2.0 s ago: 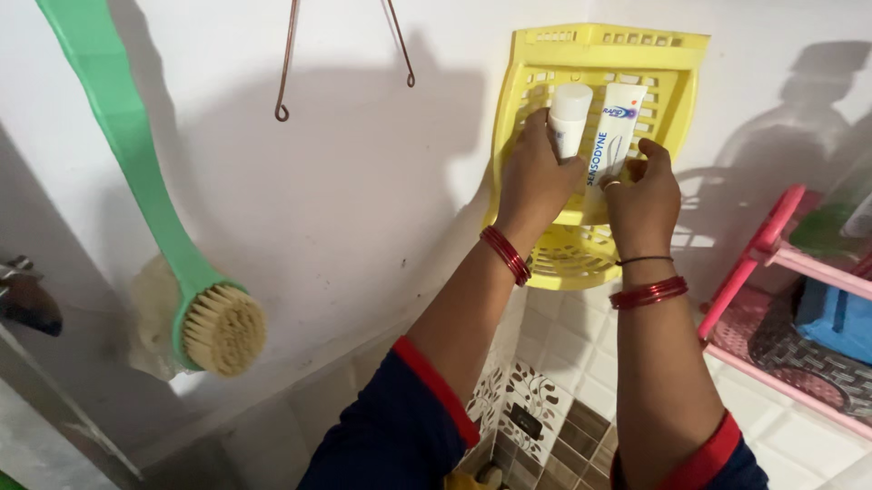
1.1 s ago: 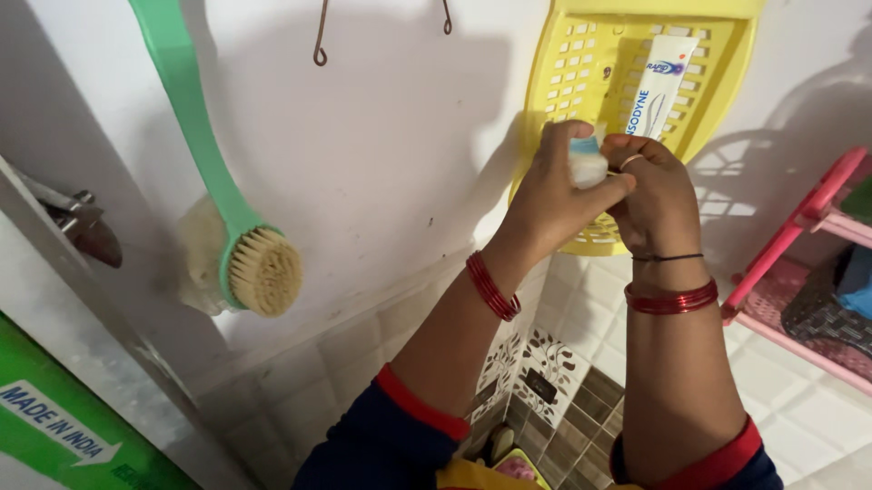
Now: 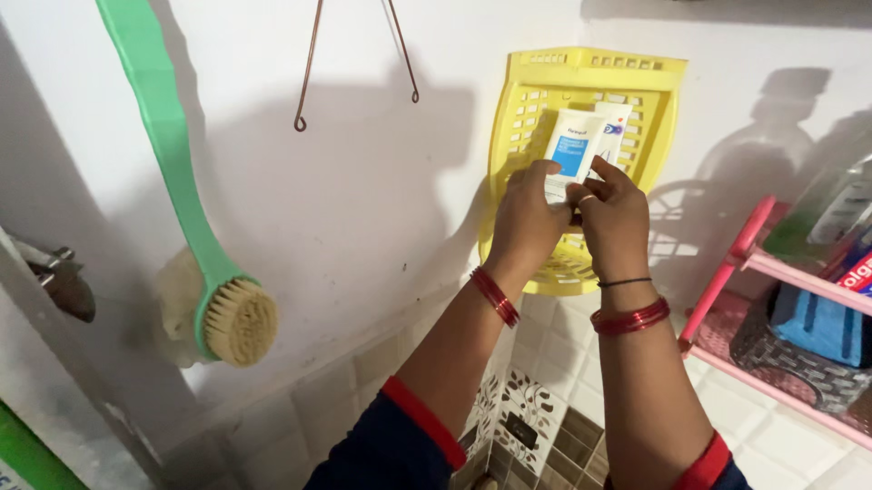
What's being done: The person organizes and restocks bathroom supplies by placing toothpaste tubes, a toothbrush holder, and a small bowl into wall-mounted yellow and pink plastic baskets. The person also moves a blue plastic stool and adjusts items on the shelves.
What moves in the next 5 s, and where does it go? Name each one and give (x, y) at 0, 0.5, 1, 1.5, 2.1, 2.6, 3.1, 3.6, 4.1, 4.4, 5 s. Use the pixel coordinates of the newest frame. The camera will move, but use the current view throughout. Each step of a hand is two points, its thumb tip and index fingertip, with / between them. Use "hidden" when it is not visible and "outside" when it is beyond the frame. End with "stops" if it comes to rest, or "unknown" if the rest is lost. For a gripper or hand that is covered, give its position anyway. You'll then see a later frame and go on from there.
white tube with blue label: (571, 151) (564, 133) (550, 139) (549, 141) (553, 139) (553, 139) (553, 141) (548, 148) stops
Sensodyne toothpaste tube: (609, 139) (602, 137) (593, 148) stops
left hand: (568, 203)/(550, 168) (557, 182)/(540, 142) (552, 189)/(525, 123) (543, 182)/(523, 114) (555, 180)/(527, 110) (547, 184)/(524, 109) (551, 199)/(528, 120) (561, 216)/(534, 146) (556, 247)/(550, 202) (579, 288)/(585, 239) (781, 447)/(827, 395)
right hand: (574, 189)/(589, 159) (569, 187)/(579, 161) (599, 187)/(627, 158) (590, 199)/(618, 165) (589, 200)/(613, 170) (590, 202)/(621, 168) (594, 209)/(622, 176) (576, 217)/(602, 187) (573, 246)/(583, 210) (592, 279)/(606, 242) (819, 455)/(847, 405)

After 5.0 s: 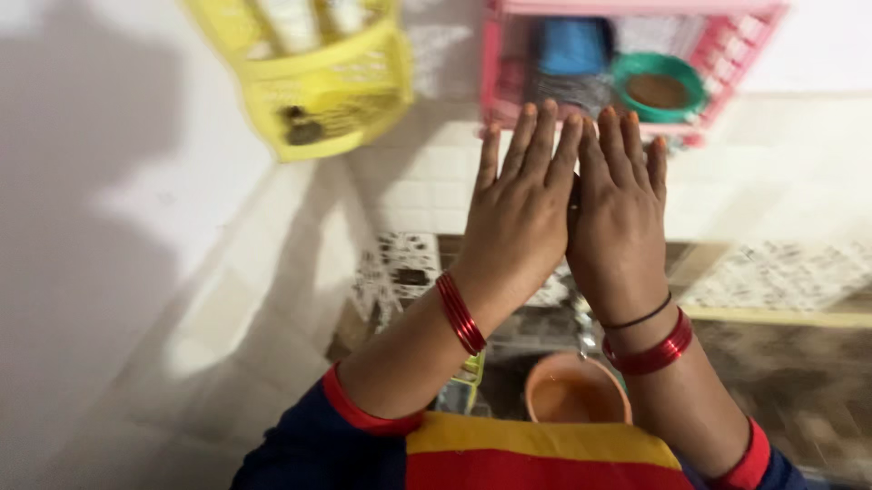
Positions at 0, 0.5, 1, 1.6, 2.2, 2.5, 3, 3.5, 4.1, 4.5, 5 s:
white Advance tube with wave print: hidden hidden outside outside outside outside outside outside outside outside (580, 139)
white soap in clear wrap: hidden hidden outside hidden hidden hidden outside outside outside outside (612, 182)
left hand: (557, 180)/(573, 116) (871, 272)/outside outside outside outside outside outside outside outside (820, 299)/(807, 284) (516, 189)/(500, 182)
right hand: (581, 171)/(588, 117) outside outside outside outside outside outside outside outside outside (605, 215)/(628, 143)

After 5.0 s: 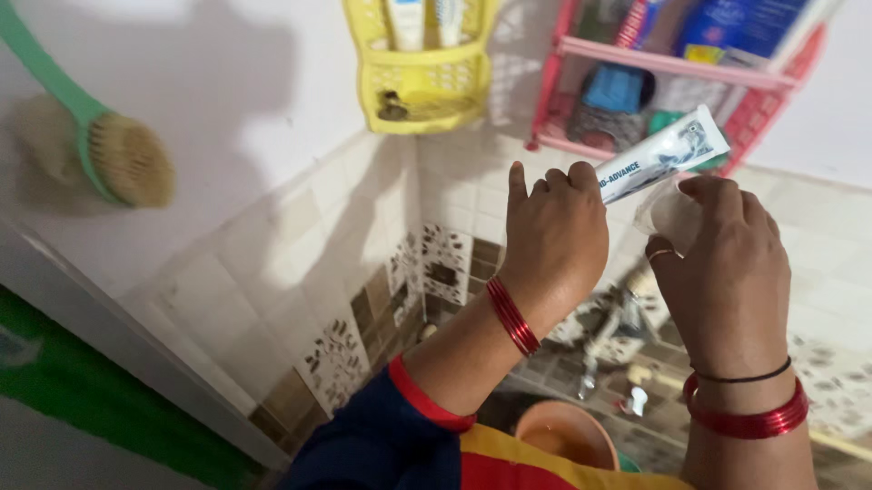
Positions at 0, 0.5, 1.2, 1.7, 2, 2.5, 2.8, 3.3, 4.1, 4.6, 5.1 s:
Sensodyne toothpaste tube: (450, 19) (450, 19) (450, 19) (450, 19) (450, 19) (450, 19) (450, 19) (450, 19) (450, 19) (450, 19) outside
white Advance tube with wave print: (649, 159) (439, 73) (418, 59) (400, 58) (417, 38) (458, 43) (471, 45) (404, 37) (394, 44) stops
white soap in clear wrap: (672, 215) (490, 100) (495, 22) (500, 7) (495, 7) (536, 55) (548, 64) (502, 23) (487, 6) (468, 9) hidden
left hand: (590, 203)/(578, 195) (435, 129)/(416, 117) (414, 114)/(388, 99) (401, 111)/(381, 104) (411, 97)/(393, 77) (448, 97)/(433, 81) (460, 103)/(442, 79) (405, 96)/(388, 86) (394, 99)/(378, 97) stops
right hand: (660, 243)/(692, 186) (489, 130)/(505, 80) (490, 40)/(504, 14) (502, 12)/outside (492, 25)/outside (545, 76)/(562, 40) (554, 89)/(574, 61) (510, 40)/(529, 11) (492, 13)/outside (480, 7)/outside (457, 10)/outside

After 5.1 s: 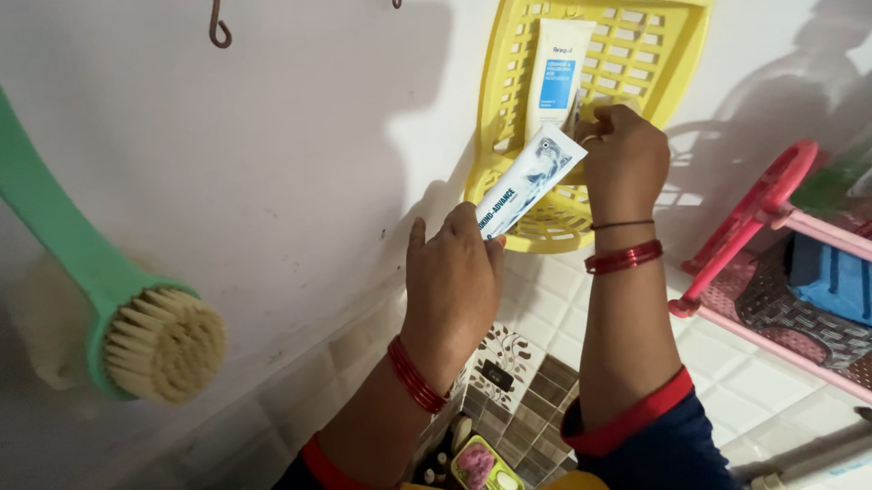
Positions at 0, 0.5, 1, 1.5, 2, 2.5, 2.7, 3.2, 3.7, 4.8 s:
Sensodyne toothpaste tube: (578, 103) (602, 86) (599, 86) (598, 85) (568, 80) stops
white Advance tube with wave print: (527, 184) (526, 185) (534, 186) (533, 188) (535, 188) (546, 184) (558, 180) (581, 137) (529, 123) (541, 83)
white soap in clear wrap: hidden hidden hidden (632, 115) (630, 118) (619, 124) stops
left hand: (497, 239)/(476, 225) (498, 239)/(475, 223) (504, 241)/(481, 224) (503, 243)/(479, 225) (504, 244)/(481, 228) (511, 241)/(492, 216) (522, 241)/(500, 217) (537, 226)/(508, 175) (532, 206)/(504, 198) (533, 153)/(527, 151)
right hand: (591, 128)/(598, 111) (588, 134)/(598, 131) (589, 142)/(598, 130) (587, 133)/(597, 130) (597, 136)/(602, 130) (623, 141)/(625, 133) (610, 202)/(589, 190) (573, 175)/(563, 182) (535, 164)/(549, 134) (532, 148)/(559, 94)

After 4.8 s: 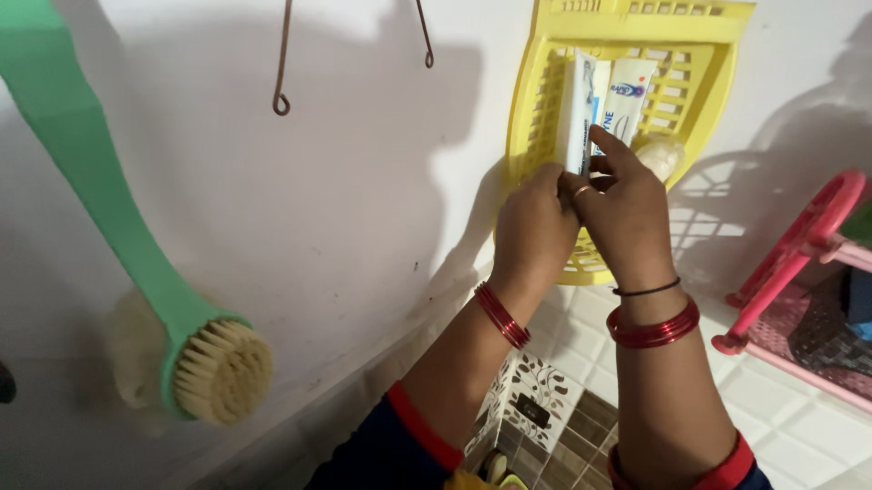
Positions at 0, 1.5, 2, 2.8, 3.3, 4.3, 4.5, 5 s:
white tube with blue label: (599, 102) (580, 125) (581, 123) (581, 120) (582, 144) stops
white Advance tube with wave print: (579, 122) (672, 134) (667, 127) (632, 115) (627, 151) stops
black patterned holder with blue contents: (838, 329) (838, 329) (838, 329) (838, 329) (838, 329) (838, 329) (838, 329) outside
left hand: (574, 187)/(568, 186) (579, 190)/(576, 165) (578, 197)/(581, 188) (577, 202)/(579, 196) (589, 208)/(585, 188) (798, 323)/(803, 275) (868, 366)/outside outside
right hand: (572, 182)/(597, 131) (639, 175)/(677, 144) (611, 170)/(683, 130) (601, 171)/(651, 127) (613, 190)/(657, 155) (798, 313)/(823, 290) outside outside

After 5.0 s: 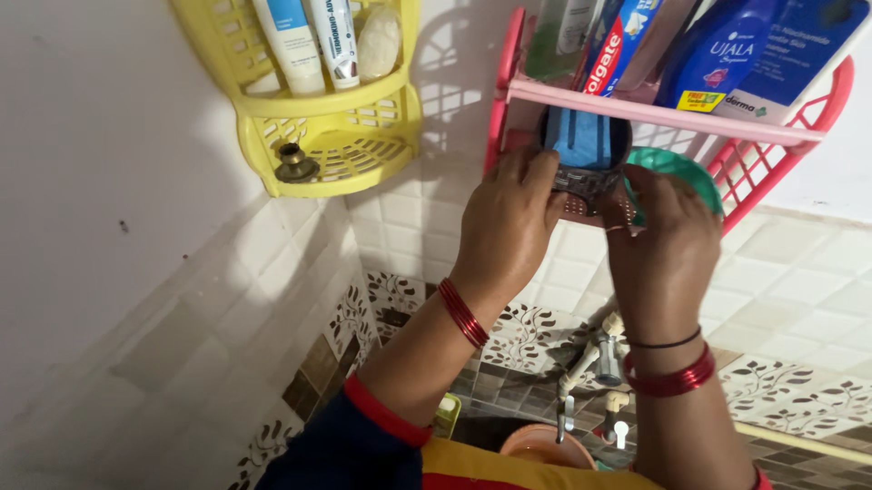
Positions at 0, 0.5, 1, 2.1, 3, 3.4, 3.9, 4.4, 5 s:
small green bowl with brown soap: (677, 181) (677, 181) (695, 181) (671, 190) (672, 192) (669, 192) (674, 190) (694, 193) (693, 209)
left hand: (560, 196)/(553, 164) (551, 189)/(553, 165) (552, 195)/(543, 157) (611, 198)/(561, 103) (594, 199)/(561, 113) (624, 205)/(568, 122) (633, 206)/(573, 103) (632, 213)/(571, 99) (670, 98)/(649, 38)
right hand: (605, 197)/(626, 181) (586, 201)/(614, 171) (607, 216)/(631, 178) (672, 232)/(684, 228) (682, 233)/(694, 228) (675, 236)/(692, 230) (675, 237)/(683, 226) (699, 238)/(710, 217) (815, 128)/(830, 124)

